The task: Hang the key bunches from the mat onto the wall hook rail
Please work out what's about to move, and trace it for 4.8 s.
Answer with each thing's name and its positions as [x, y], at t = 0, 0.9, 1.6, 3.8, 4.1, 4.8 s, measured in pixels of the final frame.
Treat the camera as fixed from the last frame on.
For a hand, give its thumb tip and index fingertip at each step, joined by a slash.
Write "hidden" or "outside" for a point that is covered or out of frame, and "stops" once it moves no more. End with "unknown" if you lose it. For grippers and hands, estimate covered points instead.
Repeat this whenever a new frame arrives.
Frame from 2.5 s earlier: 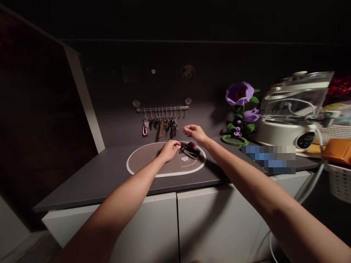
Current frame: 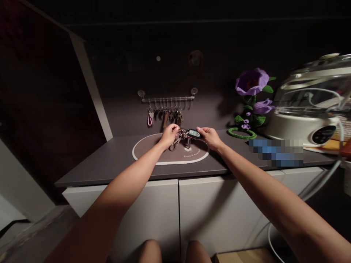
key bunch with black car fob: [186, 137] [181, 138] [178, 137] hidden [189, 120] [188, 119]
left hand: [178, 128]/[179, 129] [175, 123]/[176, 126] [176, 121]/[175, 123] [176, 128]/[178, 132] [177, 129]/[179, 132] [179, 133]/[180, 134]
right hand: [197, 127]/[197, 134] [187, 136]/[187, 135] [178, 124]/[179, 126] unknown

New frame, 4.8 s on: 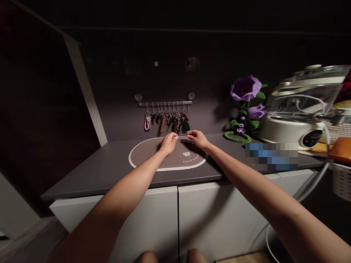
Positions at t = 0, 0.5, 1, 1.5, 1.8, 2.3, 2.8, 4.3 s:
keys with red tag: [184, 142] [182, 142] [181, 142] [179, 139] [178, 138] [178, 137] [179, 136] [190, 116]
right hand: [186, 136]/[187, 135] [183, 142]/[183, 143] [183, 142]/[182, 142] [180, 139]/[179, 139] [179, 137]/[180, 138] [180, 134]/[179, 135] [182, 132]/[181, 134] [193, 115]/[193, 116]

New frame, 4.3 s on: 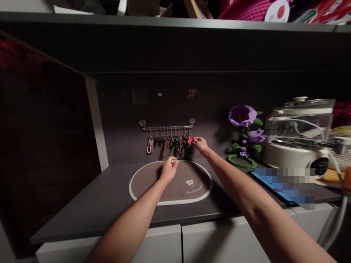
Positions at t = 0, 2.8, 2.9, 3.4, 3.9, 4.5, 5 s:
key bunch with black car fob: [188, 148] [178, 134] [178, 133] [173, 139] [188, 171] hidden hidden
keys with red tag: [190, 141] hidden hidden hidden hidden hidden [182, 168]
keys with pink loop strap: [149, 147] [163, 134] [164, 132] [162, 136] [152, 167] hidden hidden
keys with tan leather strap: [165, 148] [170, 140] [171, 137] [166, 144] [156, 177] [153, 179] [153, 179]
keys with dark brown pouch: [177, 148] [174, 135] [175, 133] [170, 141] [166, 172] stops
small dark key on ring: [160, 143] [160, 143] [160, 143] [160, 143] [160, 143] [160, 143] [165, 129]
left hand: [177, 162]/[177, 160] [159, 133]/[161, 130] [159, 131]/[162, 128] [156, 134]/[158, 131] [155, 159]/[154, 160] [148, 172]/[153, 169] [147, 172]/[152, 170]
right hand: [193, 140]/[194, 140] [189, 133]/[188, 134] [189, 131]/[188, 131] [180, 131]/[178, 132] [182, 156]/[181, 160] [165, 143]/[169, 141] [165, 129]/[165, 130]

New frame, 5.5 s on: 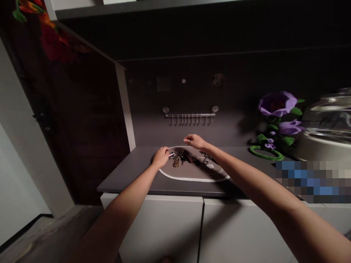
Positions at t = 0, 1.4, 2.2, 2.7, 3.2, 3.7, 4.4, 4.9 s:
keys with pink loop strap: hidden hidden hidden hidden hidden [165, 158] [171, 154] [174, 153]
left hand: [167, 151]/[170, 150] [171, 139]/[170, 152] [172, 151]/[174, 151] [174, 154]/[177, 153] [173, 150]/[174, 150] [171, 145]/[173, 144] [173, 144]/[172, 145] [173, 142]/[173, 146]
right hand: [184, 140]/[184, 142] [204, 139]/[202, 154] [179, 151]/[178, 152] [179, 152]/[178, 152] [179, 153]/[177, 152] [175, 151]/[174, 150] [176, 144]/[177, 145] [177, 144]/[178, 145]

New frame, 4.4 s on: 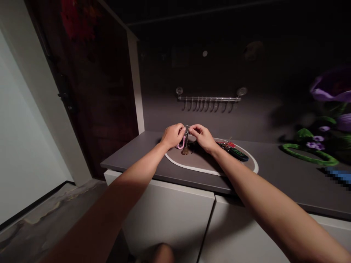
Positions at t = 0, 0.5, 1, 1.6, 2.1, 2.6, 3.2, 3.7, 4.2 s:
keys with pink loop strap: [182, 140] [185, 140] [183, 129] [182, 113] [181, 116] stops
left hand: [185, 128]/[184, 131] [185, 127]/[185, 132] [179, 126]/[180, 129] [173, 125]/[175, 127] [173, 126]/[174, 127] [174, 127]/[175, 129] [180, 137]/[181, 137] [181, 142]/[182, 141] [179, 136]/[180, 139]
right hand: [189, 129]/[189, 130] [189, 129]/[190, 131] [187, 115]/[190, 120] [187, 103]/[186, 106] [186, 107]/[185, 108] [185, 110]/[185, 112] [186, 124]/[185, 123] [188, 141]/[186, 141] [188, 141]/[186, 142]

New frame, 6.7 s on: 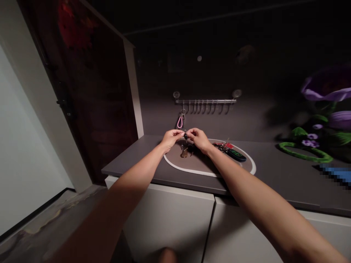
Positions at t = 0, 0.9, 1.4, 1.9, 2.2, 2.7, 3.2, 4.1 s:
small black-headed key bunch: [185, 137] [190, 116] stops
left hand: [185, 134]/[185, 133] [182, 136]/[183, 137] [182, 136]/[184, 138] [181, 136]/[183, 138] [181, 136]/[182, 138] [181, 138]/[182, 139] [184, 144]/[181, 146] [184, 140]/[183, 140]
right hand: [186, 134]/[187, 134] [192, 111]/[192, 111] [191, 109]/[190, 110] unknown

